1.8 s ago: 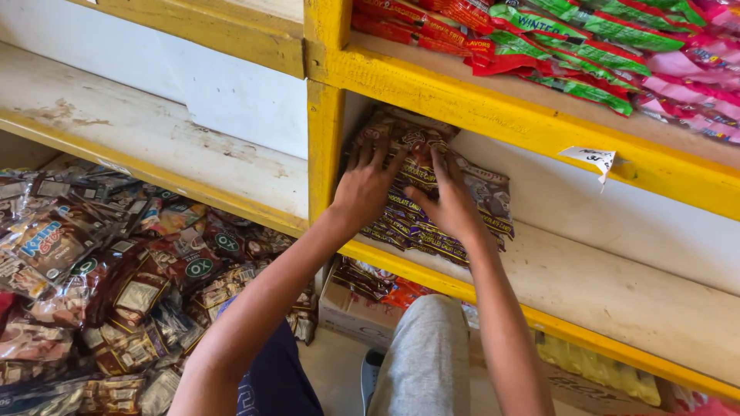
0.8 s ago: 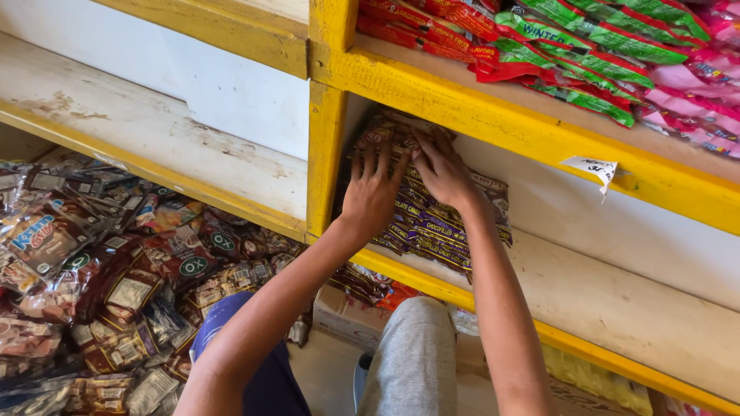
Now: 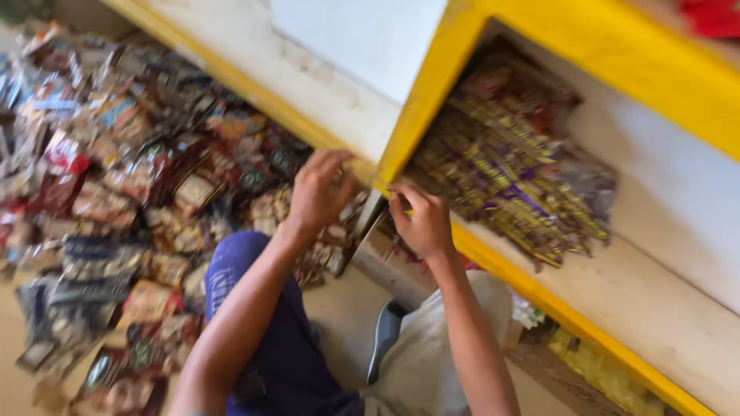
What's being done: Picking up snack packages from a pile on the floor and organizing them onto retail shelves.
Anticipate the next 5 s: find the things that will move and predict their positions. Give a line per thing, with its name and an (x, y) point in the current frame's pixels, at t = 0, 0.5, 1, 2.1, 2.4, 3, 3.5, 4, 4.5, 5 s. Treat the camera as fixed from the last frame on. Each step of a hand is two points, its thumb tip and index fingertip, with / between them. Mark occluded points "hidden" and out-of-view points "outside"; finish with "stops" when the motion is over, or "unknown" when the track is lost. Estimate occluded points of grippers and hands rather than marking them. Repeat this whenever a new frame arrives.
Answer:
brown Champi candy bag: hidden (326, 240) (326, 240) (335, 251) (334, 255) (331, 243) (336, 233) (328, 228) (328, 240) (345, 220)
left hand: (348, 171)/(351, 157) (220, 155)/(223, 152) (215, 150)/(223, 151) (267, 216)/(252, 199) (271, 216)/(253, 203) (310, 272)/(322, 223) (324, 244)/(323, 235) (315, 230)/(320, 216) (332, 250)/(328, 223) (314, 233)/(310, 211)
right hand: (394, 194)/(392, 186) (367, 256)/(368, 239) (346, 291)/(349, 277) (357, 258)/(352, 267) (348, 273)/(350, 273) (342, 253)/(344, 251) (364, 244)/(357, 245) (359, 240)/(361, 215) (348, 251)/(348, 223) (367, 232)/(369, 213)

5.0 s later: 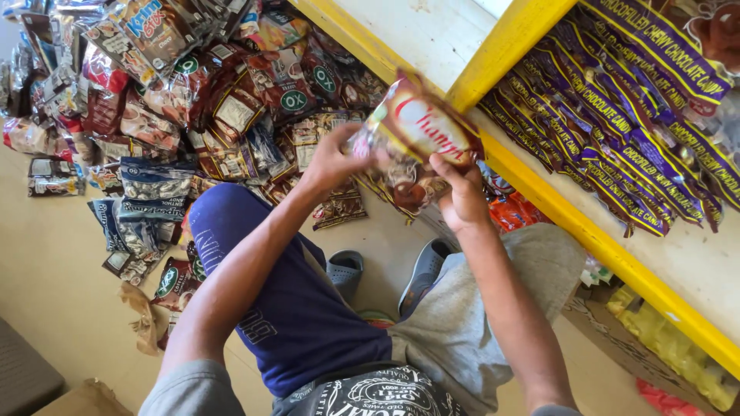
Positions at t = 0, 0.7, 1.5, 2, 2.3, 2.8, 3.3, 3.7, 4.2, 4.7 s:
brown Champi candy bag: (414, 144) (392, 147) (386, 165) (384, 170) (387, 173) (416, 156) (580, 179) outside outside outside
left hand: (378, 160)/(372, 135) (317, 125)/(368, 131) (381, 180)/(382, 164) (375, 169)/(375, 156) (375, 167)/(373, 156) (381, 138)/(393, 134) (493, 193)/(506, 167) (655, 167)/(669, 130) (642, 185)/(644, 128) (658, 213)/(697, 158)
right hand: (437, 158)/(439, 137) (413, 171)/(404, 149) (401, 173)/(405, 148) (417, 159)/(412, 151) (422, 154)/(412, 144) (449, 185)/(467, 127) (608, 231)/(691, 168) outside outside outside

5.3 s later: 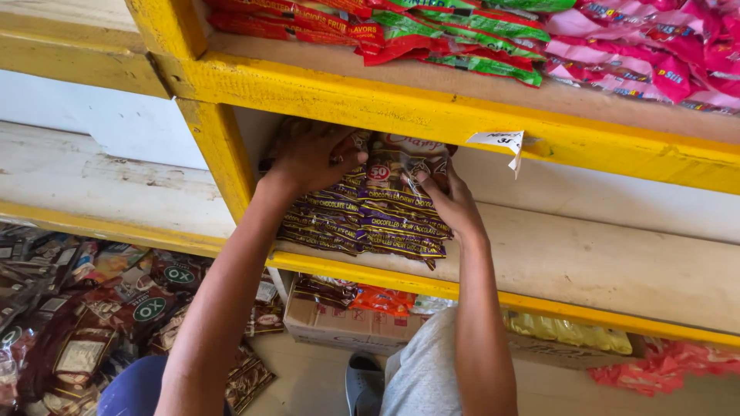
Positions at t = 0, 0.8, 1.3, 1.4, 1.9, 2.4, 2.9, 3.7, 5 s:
left hand: (363, 161)/(356, 127) (360, 148)/(350, 118) (370, 142)/(359, 115) (369, 145)/(359, 113) (367, 164)/(353, 127) (369, 158)/(355, 118) (362, 152)/(347, 113) (340, 255)/(325, 252) (358, 254)/(341, 229)
right hand: (420, 174)/(426, 149) (480, 162)/(455, 167) (458, 156)/(437, 157) (455, 156)/(435, 154) (453, 161)/(435, 160) (459, 156)/(437, 156) (487, 149)/(463, 151) (391, 264)/(388, 261) (375, 253)/(387, 239)

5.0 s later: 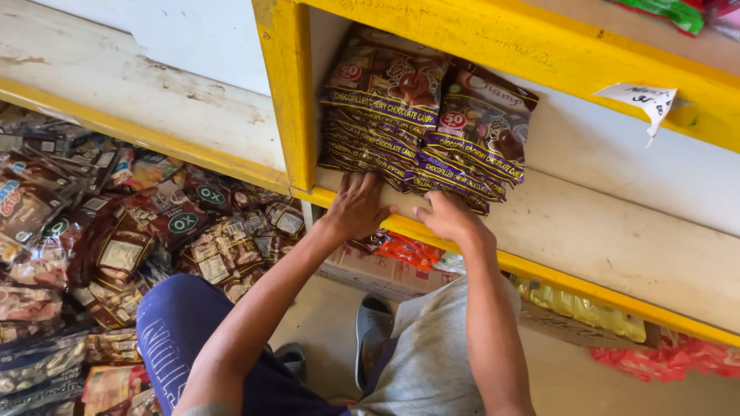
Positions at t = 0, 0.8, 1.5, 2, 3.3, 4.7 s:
brown Champi candy bag: (483, 124) (483, 124) (476, 122) (433, 165) stops
left hand: (396, 208)/(382, 179) (369, 252)/(371, 225) (330, 274)/(326, 250) (272, 273)/(264, 259) (220, 299)/(203, 282) (224, 277)/(206, 276)
right hand: (415, 210)/(427, 198) (527, 145)/(524, 132) (510, 119)/(510, 110) (369, 226)/(367, 218) (286, 300)/(298, 279) (265, 293)/(269, 286)

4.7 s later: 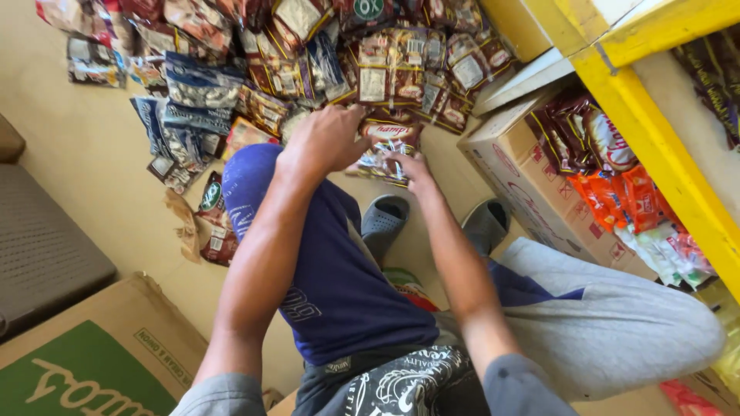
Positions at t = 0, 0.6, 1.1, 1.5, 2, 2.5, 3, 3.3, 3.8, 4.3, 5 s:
brown Champi candy bag: (386, 149) (452, 148) (538, 192) (683, 255) outside outside hidden hidden outside outside outside
left hand: (375, 137)/(353, 122) (421, 150)/(369, 118) (489, 211)/(496, 173) (594, 258)/(615, 224) (630, 279)/(643, 250) (647, 277)/(672, 233) outside outside outside outside outside
right hand: (388, 152)/(394, 145) (467, 164)/(478, 137) (515, 236)/(546, 182) (655, 298)/(695, 275) (734, 367)/outside (675, 371)/outside outside outside outside outside outside

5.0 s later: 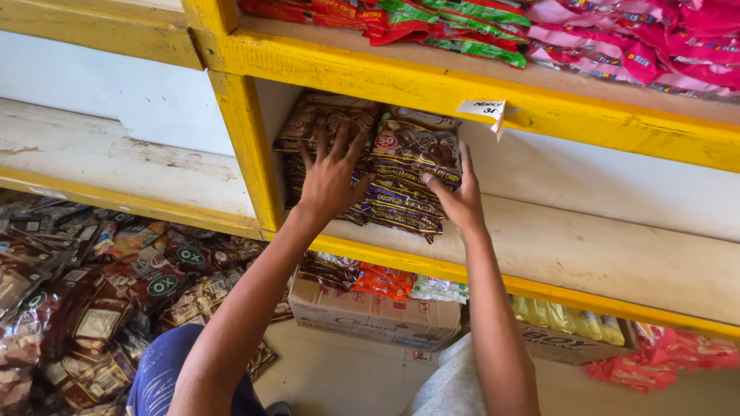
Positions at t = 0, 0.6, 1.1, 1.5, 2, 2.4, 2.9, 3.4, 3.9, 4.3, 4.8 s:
left hand: (371, 177)/(361, 130) (327, 222)/(329, 185) (301, 287)/(302, 257) (276, 326)/(274, 305) (272, 321)/(263, 307) (271, 315)/(263, 304) (173, 315)/(153, 306) (241, 312)/(226, 309) (326, 285)/(323, 281) (272, 305)/(264, 299) (188, 338)/(170, 341)
right hand: (426, 176)/(458, 138) (421, 190)/(435, 157) (425, 210)/(428, 186) (419, 216)/(417, 197) (420, 231)/(425, 200) (431, 239)/(443, 210) (430, 264)/(447, 244) (414, 275)/(436, 263) (435, 280)/(454, 262) (422, 298)/(451, 280) (389, 297)/(430, 257)

